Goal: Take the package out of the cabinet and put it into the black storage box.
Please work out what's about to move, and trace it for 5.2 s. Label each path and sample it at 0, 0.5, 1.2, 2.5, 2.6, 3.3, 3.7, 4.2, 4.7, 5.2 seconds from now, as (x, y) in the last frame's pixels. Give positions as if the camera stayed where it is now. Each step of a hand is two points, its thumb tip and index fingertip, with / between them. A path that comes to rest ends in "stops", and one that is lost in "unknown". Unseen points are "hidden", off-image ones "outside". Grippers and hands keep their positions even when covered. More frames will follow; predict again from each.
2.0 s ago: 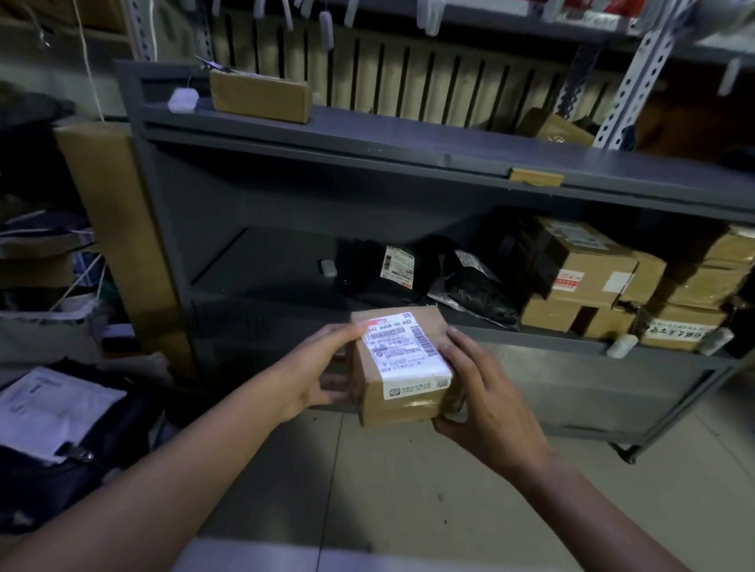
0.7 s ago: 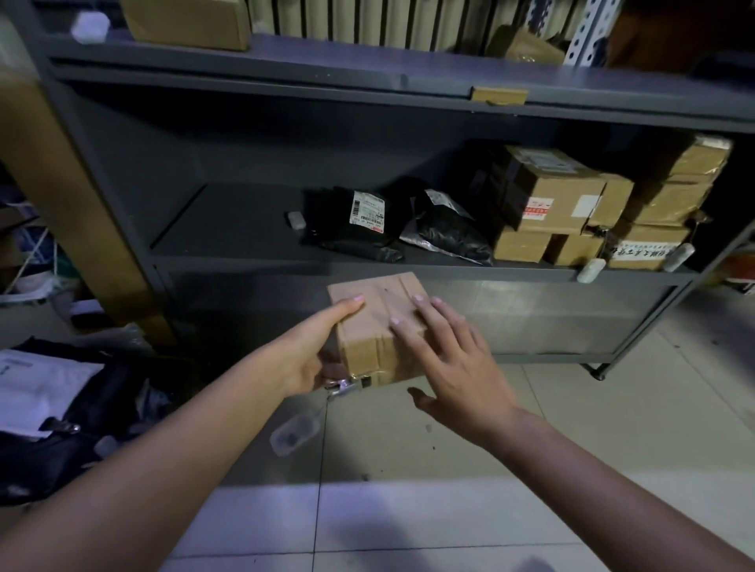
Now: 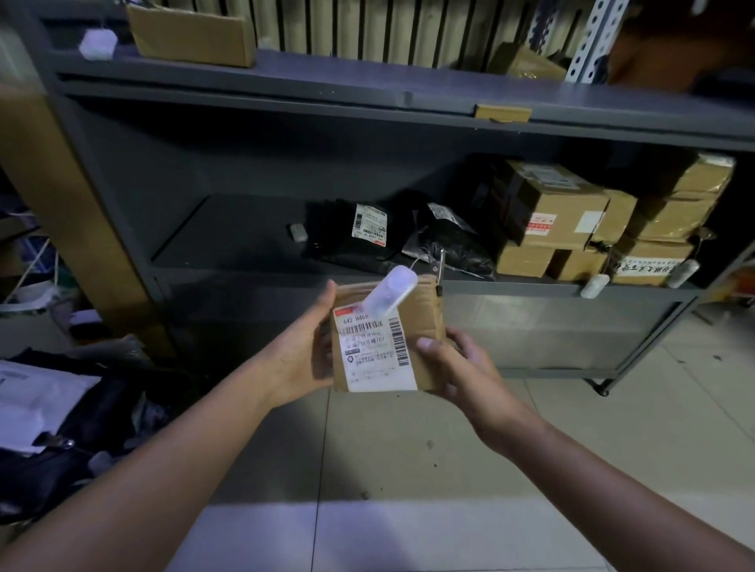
small cardboard box with shipping label: (387, 336) (371, 341) (318, 328) outside outside outside outside outside outside outside
left hand: (342, 285)/(369, 323) (341, 316)/(347, 335) (279, 302)/(271, 296) outside outside outside outside outside outside (17, 361)/(17, 350)
right hand: (419, 344)/(423, 327) (406, 332)/(394, 339) (347, 315)/(347, 316) outside outside outside outside outside outside (178, 287)/(193, 283)

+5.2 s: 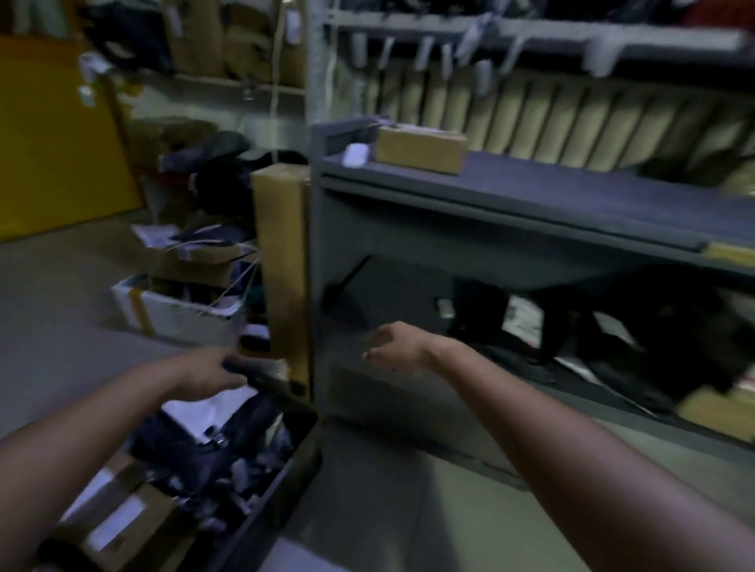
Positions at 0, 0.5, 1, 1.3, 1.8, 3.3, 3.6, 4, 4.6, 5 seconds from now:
black plastic mailer with white label: (616, 351) (616, 351) (616, 351) (628, 358) (628, 352) (548, 421) (540, 463) (537, 404) (573, 486) (577, 462)
left hand: (241, 381)/(240, 370) (529, 355)/(511, 337) (603, 334)/(580, 345) (632, 343)/(602, 331) (638, 349)/(614, 326) (496, 434)/(506, 401) (505, 417)/(519, 454) (527, 446)/(520, 397) (518, 493)/(583, 475) (491, 459)/(489, 408)
right hand: (362, 355)/(369, 350) (641, 390)/(649, 398) (656, 367)/(658, 372) (652, 367)/(658, 371) (645, 377)/(648, 384) (578, 476)/(603, 440) (591, 485)/(607, 456) (614, 488)/(604, 471) (587, 462)/(582, 464) (620, 443)/(620, 433)

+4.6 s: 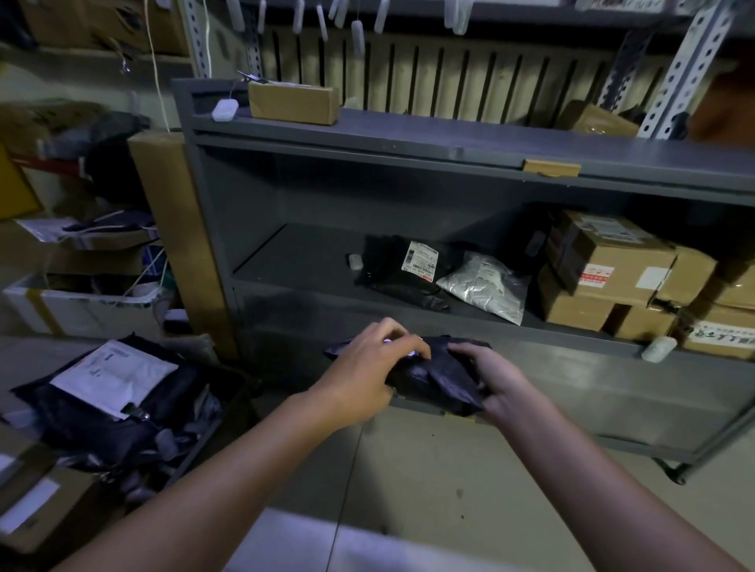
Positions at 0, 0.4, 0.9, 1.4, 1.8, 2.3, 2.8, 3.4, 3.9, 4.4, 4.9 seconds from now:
black plastic mailer with white label: (431, 372) (441, 356) (411, 384) (379, 315) (366, 333) (339, 344) (218, 338) (127, 356) (128, 382) (120, 382) (124, 371)
left hand: (382, 381)/(427, 354) (361, 361)/(362, 323) (394, 370)/(394, 340) (361, 312)/(362, 297) (345, 309)/(354, 307) (302, 343)/(292, 331) (165, 336)/(148, 332) (84, 355)/(72, 360) (95, 386)/(78, 393) (75, 389)/(59, 388) (158, 320)/(155, 316)
right hand: (441, 351)/(442, 356) (465, 330)/(470, 326) (408, 344)/(401, 317) (402, 327)/(416, 322) (384, 351)/(392, 343) (351, 348)/(361, 343) (218, 328)/(231, 315) (126, 333)/(131, 322) (134, 353)/(130, 344) (134, 344)/(142, 340) (219, 303)/(229, 300)

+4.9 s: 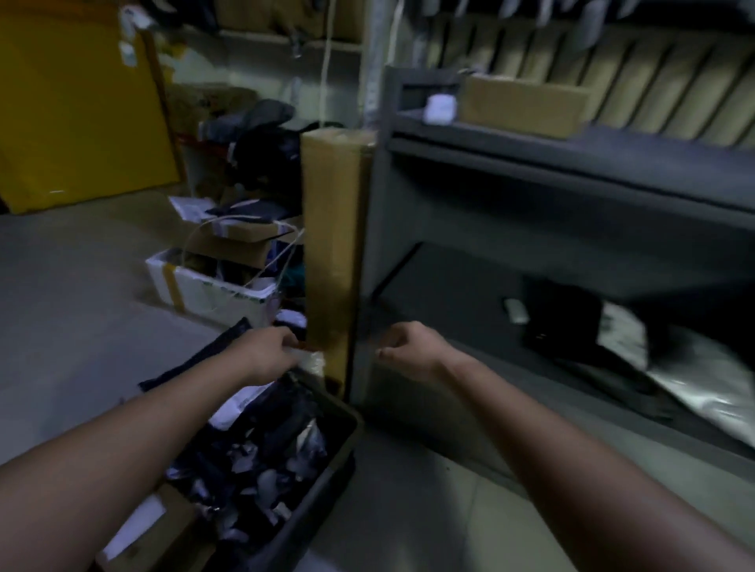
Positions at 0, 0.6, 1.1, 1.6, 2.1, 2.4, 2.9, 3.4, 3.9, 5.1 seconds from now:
white plastic mailer: (708, 380) (708, 380) (708, 380) (701, 392) (703, 407) (711, 419) (650, 484) (633, 506) (685, 529) (676, 456)
left hand: (302, 355)/(296, 345) (601, 362)/(579, 338) (695, 357)/(675, 347) (717, 372)/(681, 372) (742, 407)/(726, 377) (749, 452)/(676, 365) (734, 544)/(704, 493) (683, 566)/(662, 496) (701, 533)/(665, 425) outside/(714, 456)
right hand: (375, 352)/(382, 344) (718, 411)/(709, 407) outside outside outside outside outside outside outside outside

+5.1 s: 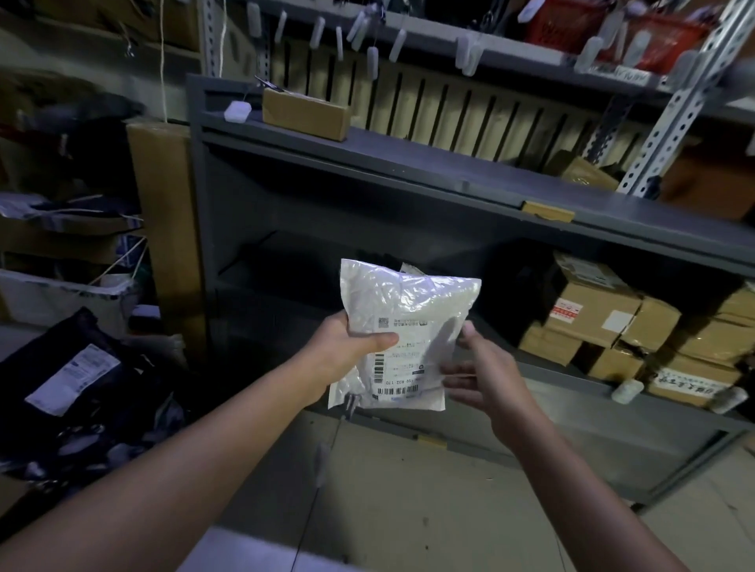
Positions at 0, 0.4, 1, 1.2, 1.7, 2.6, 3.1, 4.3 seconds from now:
white plastic mailer: (401, 337) (418, 360) (382, 375) (371, 367) (406, 353) (348, 374) (316, 341) (60, 342)
left hand: (397, 338)/(389, 317) (398, 362)/(415, 332) (386, 330)/(374, 332) (371, 340)/(367, 335) (380, 365)/(402, 343) (345, 355)/(340, 335) (306, 326)/(302, 318) (35, 349)/(31, 343)
right hand: (463, 324)/(449, 345) (440, 353)/(420, 355) (427, 398)/(420, 358) (416, 379)/(414, 359) (435, 340)/(404, 358) (389, 377)/(394, 343) (366, 351)/(375, 340) (104, 339)/(106, 337)

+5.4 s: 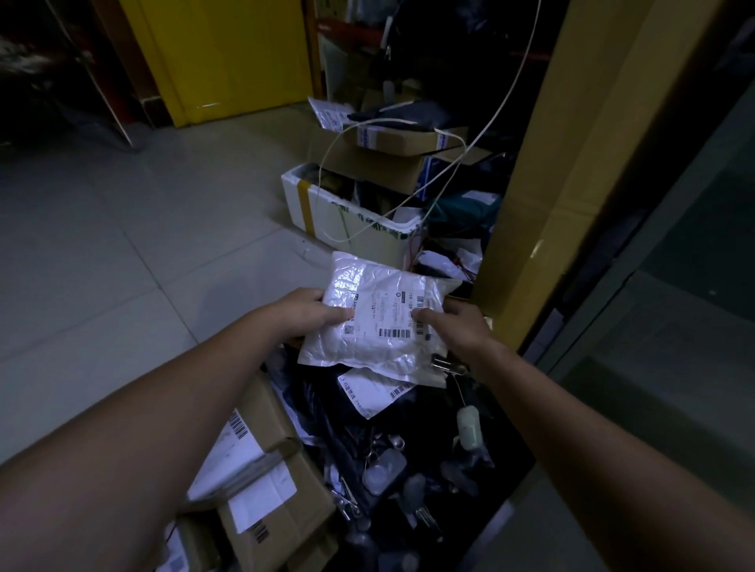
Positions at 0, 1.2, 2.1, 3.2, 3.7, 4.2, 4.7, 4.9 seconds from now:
white plastic mailer: (377, 320) (374, 322) (344, 293) stops
left hand: (352, 313)/(346, 310) (329, 308)/(316, 289) outside outside unknown
right hand: (410, 310)/(415, 312) (463, 312)/(476, 337) unknown

